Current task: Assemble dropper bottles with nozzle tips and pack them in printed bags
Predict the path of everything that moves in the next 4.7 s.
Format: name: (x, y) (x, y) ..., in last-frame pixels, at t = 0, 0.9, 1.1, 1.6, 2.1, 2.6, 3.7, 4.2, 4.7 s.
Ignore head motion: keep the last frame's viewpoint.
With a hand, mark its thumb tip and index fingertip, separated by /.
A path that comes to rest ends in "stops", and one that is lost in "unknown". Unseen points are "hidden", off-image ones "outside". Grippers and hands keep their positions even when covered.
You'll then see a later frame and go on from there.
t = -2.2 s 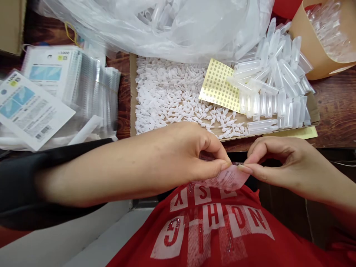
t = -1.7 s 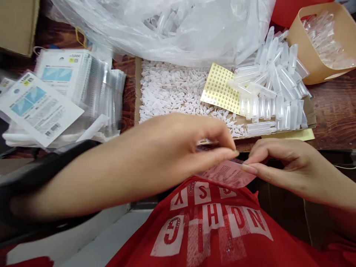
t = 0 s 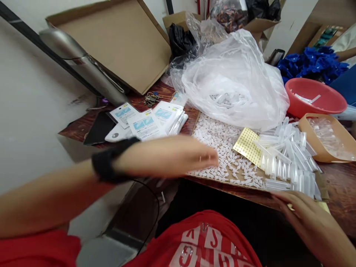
translucent dropper bottle: hidden hidden hidden (228, 152) (224, 165) (226, 169) (235, 182) (236, 184) (243, 183)
white nozzle tip: hidden hidden hidden hidden hidden (242, 158) (245, 180) (246, 183) (250, 183)
left hand: (221, 161)/(215, 169) (236, 110)/(234, 105) (235, 104)/(233, 97) (232, 143)/(241, 145) (231, 168)/(232, 172) (230, 171)/(230, 173) (237, 185)/(239, 184) (239, 188)/(241, 186) (246, 185)/(251, 183)

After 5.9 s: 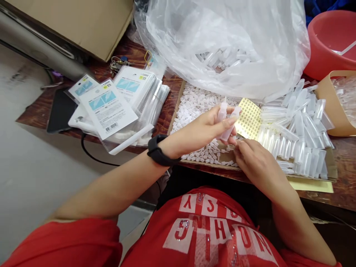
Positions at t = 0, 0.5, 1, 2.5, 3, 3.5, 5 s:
translucent dropper bottle: (222, 113) (215, 161) (228, 178) (221, 165) (221, 169) (238, 182) (241, 195)
translucent dropper bottle: (230, 127) (231, 162) (238, 173) (229, 165) (229, 170) (235, 177) hidden
white nozzle tip: (225, 100) (232, 137) (240, 181) (228, 146) (229, 147) (256, 182) (256, 197)
white nozzle tip: hidden (243, 158) (248, 172) (236, 147) (237, 149) (249, 175) hidden
left hand: (239, 118)/(240, 114) (231, 166)/(238, 160) (229, 182)/(243, 170) (237, 144)/(249, 154) (241, 152)/(249, 161) (257, 194)/(247, 196) (239, 202)/(228, 200)
right hand: (239, 152)/(229, 143) (244, 163)/(252, 150) (246, 180)/(260, 170) unknown

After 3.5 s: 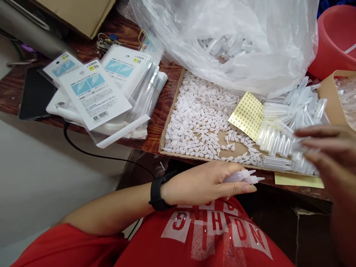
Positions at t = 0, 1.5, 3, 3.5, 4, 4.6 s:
translucent dropper bottle: (240, 179) (240, 191) (225, 169) (227, 172) (236, 195) (236, 199)
translucent dropper bottle: (237, 174) hidden (239, 169) (245, 174) (243, 186) (246, 188)
white nozzle tip: (258, 179) (256, 193) (236, 160) (244, 171) (255, 203) (255, 209)
white nozzle tip: (251, 172) hidden (250, 163) (257, 175) (256, 187) hidden
clear bottle cap: hidden (253, 193) (234, 162) (243, 171) (254, 202) (253, 208)
clear bottle cap: hidden hidden hidden (270, 177) (258, 188) (261, 191)
left hand: (260, 191)/(248, 193) (239, 198)/(227, 196) (249, 178)/(242, 183) (248, 184)/(250, 175) (235, 188)/(248, 181) (237, 189)/(250, 183)

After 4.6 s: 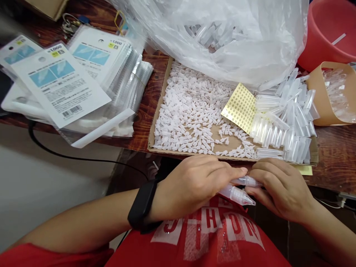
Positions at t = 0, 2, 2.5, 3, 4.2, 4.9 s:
clear bag with printed card: (20, 55) (20, 55) outside hidden (210, 108) (190, 109)
translucent dropper bottle: (231, 193) hidden hidden (233, 159) (201, 188) (244, 157)
translucent dropper bottle: (240, 180) hidden hidden (241, 154) (204, 170) (254, 154)
clear bottle cap: (248, 200) hidden hidden (217, 154) (178, 198) (229, 147)
clear bottle cap: (255, 182) hidden hidden (226, 146) (179, 171) (241, 137)

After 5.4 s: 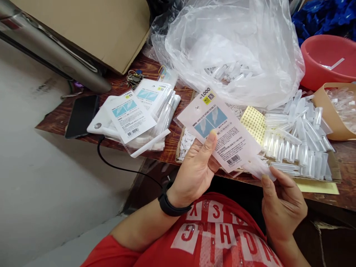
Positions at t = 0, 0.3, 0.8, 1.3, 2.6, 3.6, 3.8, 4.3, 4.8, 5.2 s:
clear bag with printed card: (219, 131) (225, 134) (237, 146) (242, 150) (237, 145) (244, 149) (242, 143) (245, 142) (243, 153) (229, 150)
translucent dropper bottle: (256, 170) (244, 171) hidden hidden hidden hidden hidden hidden hidden hidden
translucent dropper bottle: (264, 168) (252, 169) hidden hidden hidden hidden hidden hidden hidden hidden
white adhesive backing strip: hidden hidden hidden hidden hidden (241, 193) (238, 185) (236, 191) (234, 198) outside
left hand: (215, 130)/(217, 118) (230, 137)/(235, 127) (238, 145)/(243, 142) (239, 146)/(246, 143) (236, 144)/(240, 135) (234, 161)/(220, 134) (236, 159)/(234, 134) (242, 158)/(243, 138) (238, 157)/(240, 143) (233, 151)/(232, 154)
right hand: (258, 177)/(265, 171) (242, 181)/(252, 159) (245, 169)/(247, 165) (242, 167)/(250, 156) (242, 170)/(242, 153) (256, 179)/(253, 170) (256, 179)/(254, 171) (235, 183)/(235, 180) (242, 201)/(239, 205) outside

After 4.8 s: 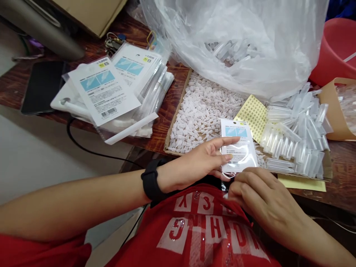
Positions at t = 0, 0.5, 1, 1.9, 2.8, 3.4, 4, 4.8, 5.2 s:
clear bag with printed card: (238, 147) (233, 139) (227, 135) (231, 154) (227, 156) (226, 154) stops
white adhesive backing strip: (227, 196) outside hidden hidden hidden hidden hidden hidden hidden
left hand: (235, 152)/(237, 137) (231, 145)/(228, 147) (225, 142)/(225, 144) (228, 169)/(236, 156) (223, 182)/(236, 161) (221, 189)/(236, 160) (220, 184)/(238, 162) (220, 184)/(236, 160) (218, 170)/(235, 159)
right hand: (235, 200)/(231, 203) outside unknown

